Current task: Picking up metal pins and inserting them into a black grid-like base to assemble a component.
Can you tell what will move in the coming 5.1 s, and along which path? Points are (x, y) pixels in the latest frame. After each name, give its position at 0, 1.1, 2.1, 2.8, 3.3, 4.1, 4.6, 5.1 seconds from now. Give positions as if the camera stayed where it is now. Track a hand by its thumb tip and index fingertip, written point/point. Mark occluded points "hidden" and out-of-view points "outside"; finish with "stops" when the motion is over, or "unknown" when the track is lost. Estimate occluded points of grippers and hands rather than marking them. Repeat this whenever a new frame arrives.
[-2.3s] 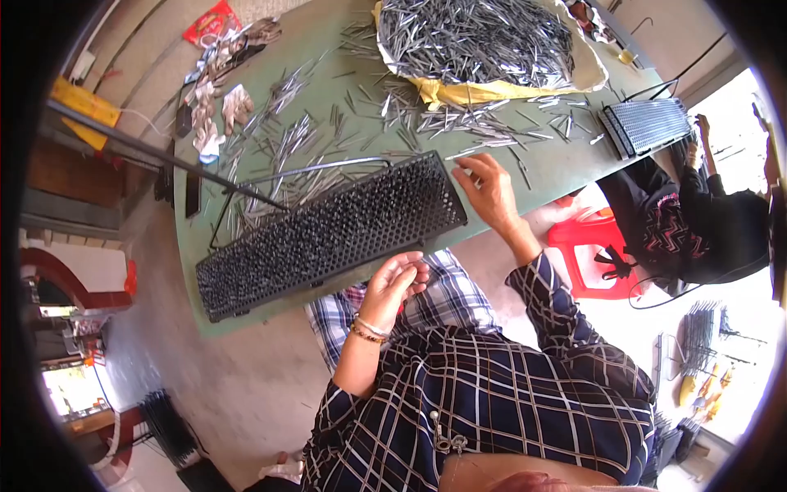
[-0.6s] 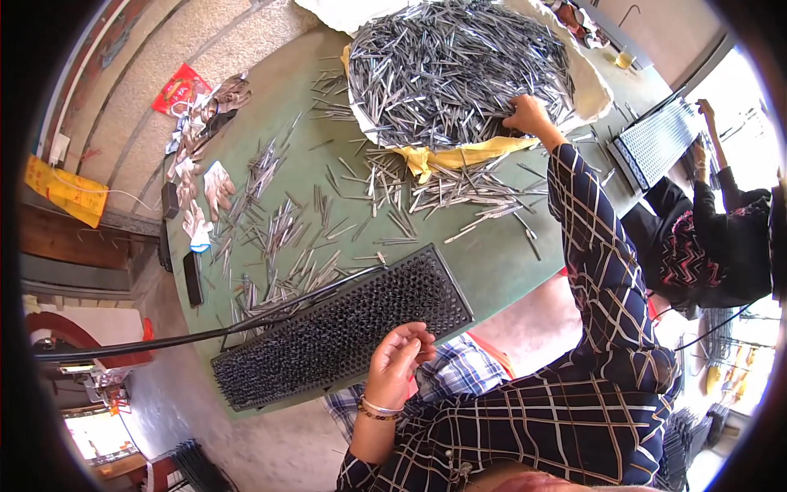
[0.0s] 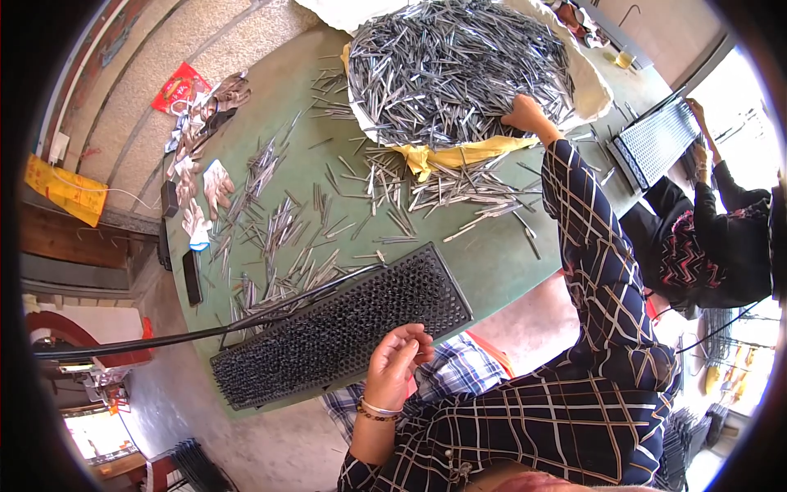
bundle of metal pins: hidden hidden hidden hidden hidden (402, 142) (428, 134) (430, 158)
left hand: (413, 343)/(420, 328) (433, 330)/(441, 316) (424, 334)/(431, 322) (422, 339)/(429, 328) (432, 329)/(442, 314) (428, 132)/(430, 146) (459, 134)/(445, 132) (450, 149)/(447, 150)
right hand: (504, 119)/(517, 111) (490, 104)/(501, 100) (482, 75)/(501, 74) (486, 73)/(501, 78) (513, 80)/(529, 87) (433, 178)/(439, 152) (475, 143)/(446, 138) (469, 156)/(446, 156)

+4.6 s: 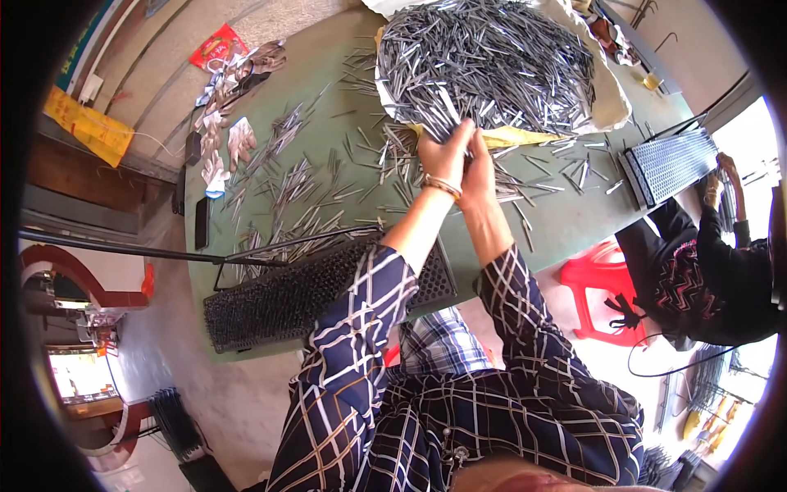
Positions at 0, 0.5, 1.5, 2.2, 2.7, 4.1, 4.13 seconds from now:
bundle of metal pins: (440, 117) (438, 138) (394, 367) (391, 356) (395, 359) (384, 364) (385, 361)
left hand: (467, 120)/(455, 116) (457, 132)/(454, 132) (412, 362)/(416, 350) (403, 355)/(406, 335) (408, 357)/(408, 338) (406, 370)/(404, 350) (403, 367)/(403, 350)
right hand: (483, 131)/(457, 124) (476, 142)/(454, 140) (389, 347)/(382, 334) (419, 278)/(421, 273) (420, 269)/(420, 262) (365, 363)/(352, 358) (362, 350)/(350, 343)

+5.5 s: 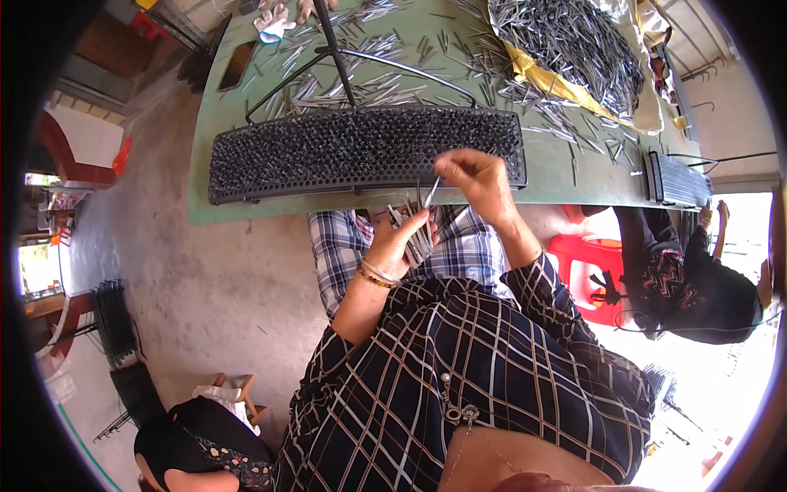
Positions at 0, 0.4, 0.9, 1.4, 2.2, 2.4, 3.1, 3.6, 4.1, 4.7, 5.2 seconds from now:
left hand: (426, 215)/(425, 211) (427, 212)/(427, 203) (421, 197)/(421, 196) (426, 213)/(425, 204) (433, 215)/(434, 205) (431, 216)/(432, 204) (430, 216)/(429, 209) (432, 219)/(432, 211) stops
right hand: (440, 167)/(437, 164) (437, 143)/(437, 135) (427, 153)/(427, 144) (426, 157)/(427, 148) (445, 154)/(446, 147) (443, 142)/(443, 137) (443, 147)/(445, 142) (441, 156)/(441, 147) (436, 157)/(437, 147) (441, 187)/(442, 183) (430, 205)/(429, 206)

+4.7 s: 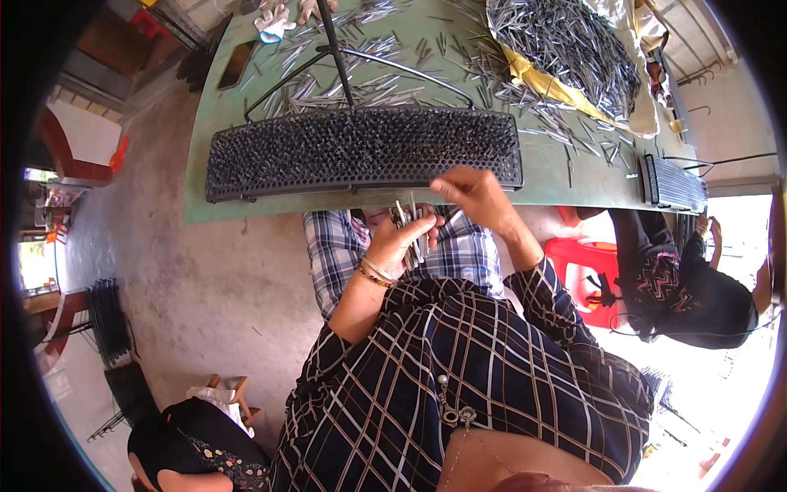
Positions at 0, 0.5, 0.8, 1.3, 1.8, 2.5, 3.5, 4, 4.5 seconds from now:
left hand: (430, 219)/(433, 212) (433, 221)/(435, 210) (413, 216)/(418, 207) (411, 219)/(415, 210) (409, 217)/(409, 211) (408, 212)/(406, 205) (414, 221)/(419, 214) stops
right hand: (438, 186)/(439, 182) (426, 204)/(426, 205) (416, 187)/(415, 189) (412, 194)/(409, 190) (397, 154)/(394, 140) (404, 189)/(404, 184) (404, 167)/(401, 156) (405, 173)/(405, 160) (411, 159)/(407, 161)

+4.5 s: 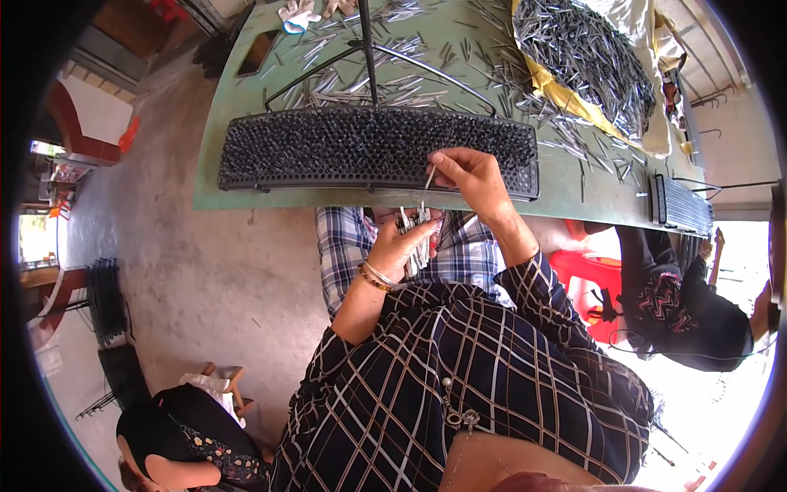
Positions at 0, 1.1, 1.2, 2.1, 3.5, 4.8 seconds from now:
right hand: (434, 162)/(429, 163) (414, 191)/(416, 184) (416, 195)/(417, 192) (418, 174)/(418, 163) (432, 154)/(434, 148) (426, 157)/(431, 152)

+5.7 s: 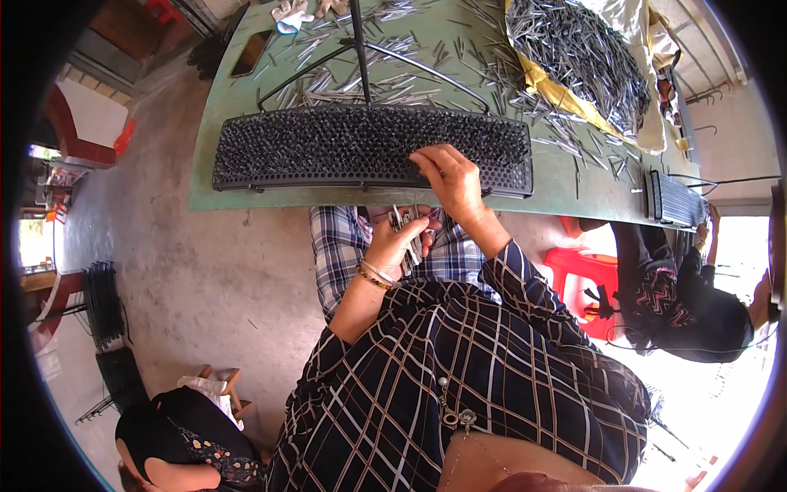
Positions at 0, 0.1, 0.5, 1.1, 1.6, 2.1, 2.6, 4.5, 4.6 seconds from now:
bundle of metal pins: (407, 234) (407, 234) (410, 234) (415, 238) (410, 233) (408, 235) (407, 234) (428, 203) (434, 206)
left hand: (424, 217)/(428, 211) (424, 217)/(428, 212) (425, 219)/(430, 214) (439, 227)/(442, 217) (429, 213)/(432, 211) (429, 217)/(432, 217) (428, 217)/(431, 217) (458, 196)/(432, 159) (456, 205)/(431, 172)
right hand: (420, 163)/(419, 154) (416, 166)/(416, 157) (420, 170)/(423, 162) (437, 183)/(433, 186) (434, 167)/(432, 167) (436, 153)/(437, 144) (428, 162)/(427, 152) (450, 185)/(416, 181) (451, 182)/(423, 178)

